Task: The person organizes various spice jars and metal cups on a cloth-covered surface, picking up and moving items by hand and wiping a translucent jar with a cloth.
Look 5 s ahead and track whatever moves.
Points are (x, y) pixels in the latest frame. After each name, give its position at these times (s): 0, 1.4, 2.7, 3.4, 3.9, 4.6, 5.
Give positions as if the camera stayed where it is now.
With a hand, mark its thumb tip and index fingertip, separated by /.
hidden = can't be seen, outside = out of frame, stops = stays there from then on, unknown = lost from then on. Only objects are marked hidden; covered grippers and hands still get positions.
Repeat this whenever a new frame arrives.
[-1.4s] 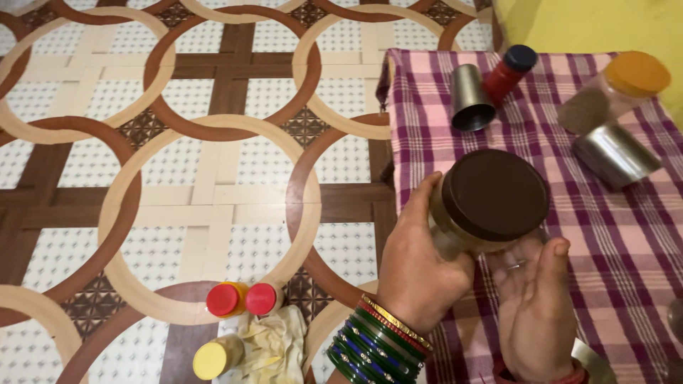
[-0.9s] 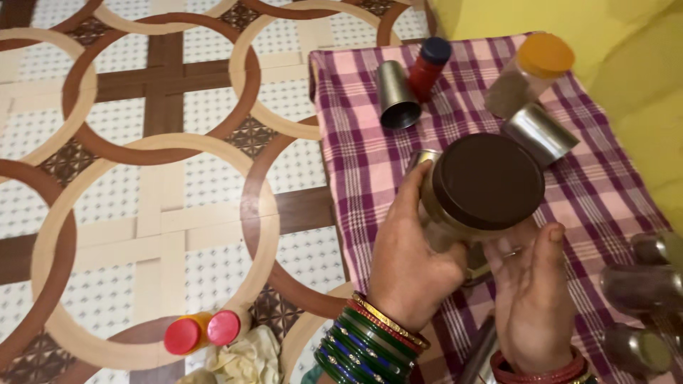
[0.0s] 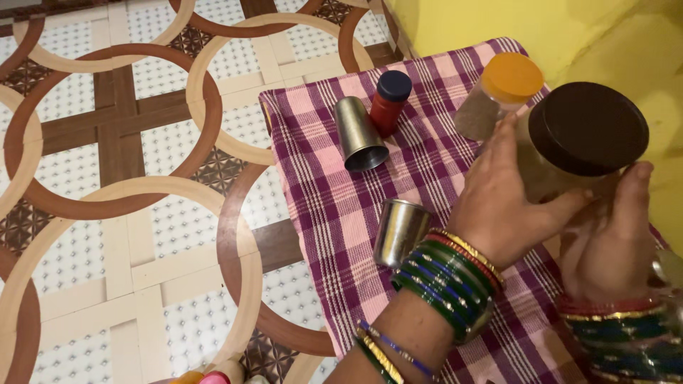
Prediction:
brown-lidded jar: (576, 144) (406, 147) (418, 147) (441, 141) (443, 148) (433, 148) (433, 148)
tall steel tumbler: (360, 134) (360, 134) (360, 134) (360, 134) (360, 134) (359, 155) (357, 151)
left hand: (582, 199)/(504, 116) (435, 165)/(380, 119) (429, 190)/(372, 130) (425, 213)/(405, 138) (438, 219)/(417, 141) (391, 167)/(359, 128) (382, 170)/(352, 135)
right hand: (650, 168)/(591, 131) (481, 148)/(449, 133) (474, 157)/(452, 139) (509, 157)/(482, 145) (536, 174)/(513, 160) (495, 227)/(501, 197) (394, 156)/(392, 131)

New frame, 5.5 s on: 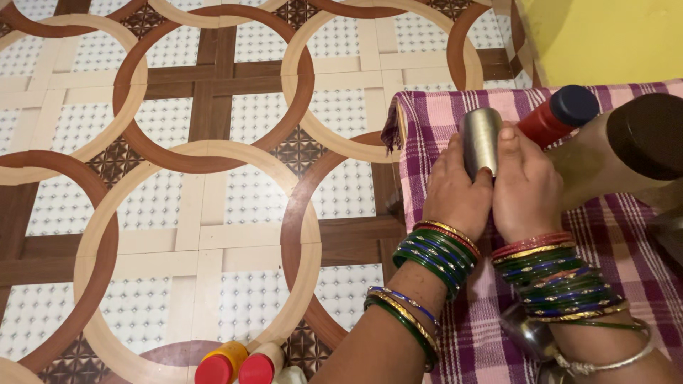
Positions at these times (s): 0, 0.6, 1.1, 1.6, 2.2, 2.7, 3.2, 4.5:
tall steel tumbler: (481, 144) (494, 148) (462, 183) (469, 273) (389, 378) outside outside outside
left hand: (485, 167)/(450, 131) (479, 174)/(462, 139) (449, 222)/(428, 180) (466, 290)/(420, 239) outside/(362, 321) outside/(287, 365) outside/(226, 372) outside
right hand: (510, 129)/(504, 126) (547, 152)/(518, 144) (525, 200)/(491, 183) (542, 289)/(497, 252) outside/(429, 336) outside/(347, 373) outside/(283, 369) outside/(296, 368)

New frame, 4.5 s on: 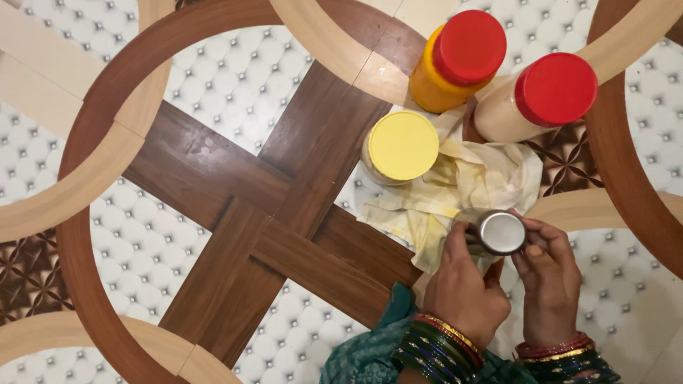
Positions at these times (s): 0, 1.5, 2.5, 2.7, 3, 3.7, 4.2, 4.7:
tall steel tumbler: (497, 234) (550, 224) (554, 224) (554, 226) (547, 207) stops
yellow-stained white cloth: (459, 192) (459, 192) (459, 192) (459, 192) (459, 192) (459, 192) (426, 172) (429, 157)
left hand: (497, 272)/(461, 222) (535, 272)/(514, 216) (534, 261)/(533, 216) (531, 261)/(526, 219) (516, 237)/(503, 201) (432, 168)/(419, 166) (436, 169)/(419, 170) (419, 169)/(414, 169)
right hand: (537, 246)/(528, 220) (602, 233)/(588, 215) (596, 230)/(581, 208) (600, 236)/(614, 211) (587, 224)/(613, 198) (430, 173)/(458, 140) (445, 180)/(462, 152) (440, 178)/(437, 157)

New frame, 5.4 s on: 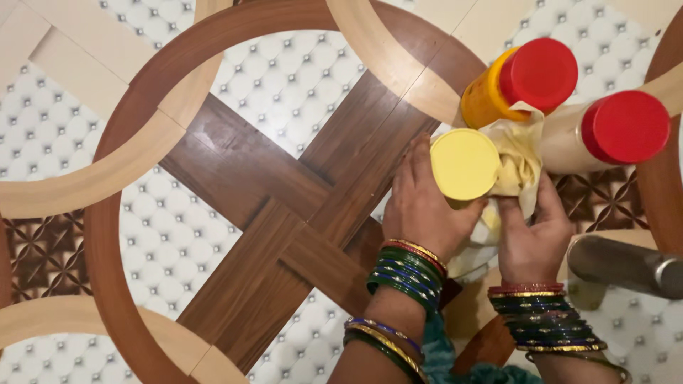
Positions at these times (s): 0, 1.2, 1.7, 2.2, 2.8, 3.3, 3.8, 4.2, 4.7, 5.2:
yellow-stained white cloth: (510, 171) (649, 319) outside outside hidden outside hidden outside hidden outside
yellow-lidded translucent jar: (463, 171) (539, 272) (533, 293) (570, 323) (538, 296) (606, 374) (632, 378) (626, 354) (638, 365) (642, 341)
left hand: (484, 196)/(424, 135) (584, 307)/(488, 190) outside/(478, 204) outside/(436, 194) (663, 301)/(522, 222) outside/(579, 252) outside/(655, 256) outside/(553, 216) unknown
right hand: (500, 187)/(523, 157) outside/(594, 150) outside outside unknown

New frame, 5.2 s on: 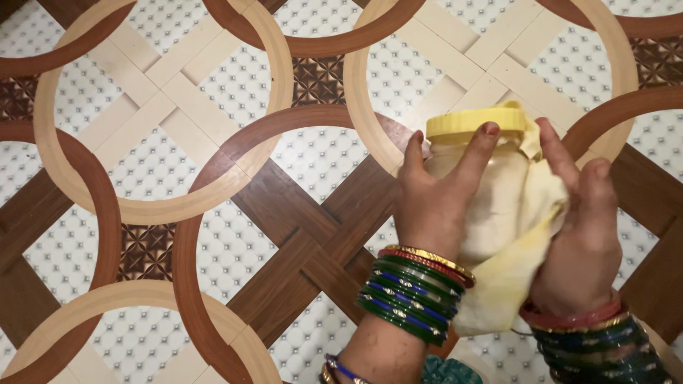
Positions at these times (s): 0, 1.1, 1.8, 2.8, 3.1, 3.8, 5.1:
yellow-stained white cloth: (525, 229) (519, 244) (506, 203) (494, 200) (411, 234) stops
yellow-lidded translucent jar: (480, 187) (486, 193) (478, 185) (476, 185) (472, 187) (533, 197) outside
left hand: (498, 126)/(418, 135) (528, 168)/(463, 146) (496, 223)/(457, 131) (483, 219)/(468, 136) (495, 226)/(465, 152) (591, 225)/(520, 145) outside/(644, 215)
right hand: (607, 160)/(533, 128) (557, 175)/(542, 132) (508, 182)/(495, 131) (549, 217)/(494, 162) (559, 221)/(531, 164) (652, 252)/(543, 216) outside

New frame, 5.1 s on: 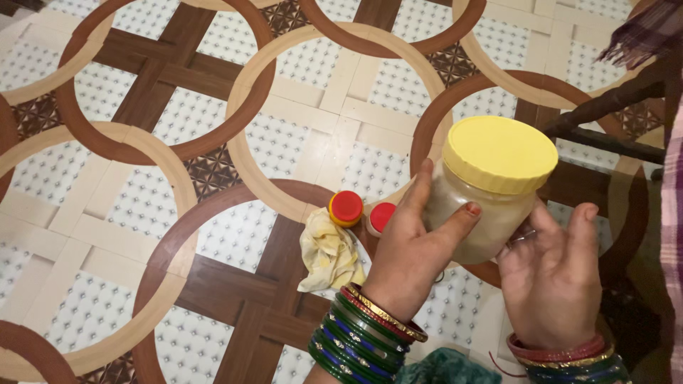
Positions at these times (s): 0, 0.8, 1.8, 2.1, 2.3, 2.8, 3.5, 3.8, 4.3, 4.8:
yellow-lidded translucent jar: (489, 189) (592, 190) outside outside outside outside outside outside (673, 110) (672, 100)
left hand: (475, 210)/(430, 166) (585, 209)/(522, 153) outside/(677, 110) outside outside (673, 75)/(663, 70) (651, 82)/(641, 81) (656, 78)/(649, 76) (632, 76)/(624, 76) (627, 110)/(613, 88)
right hand: (600, 204)/(501, 182) outside/(603, 192) outside outside outside outside outside outside outside outside

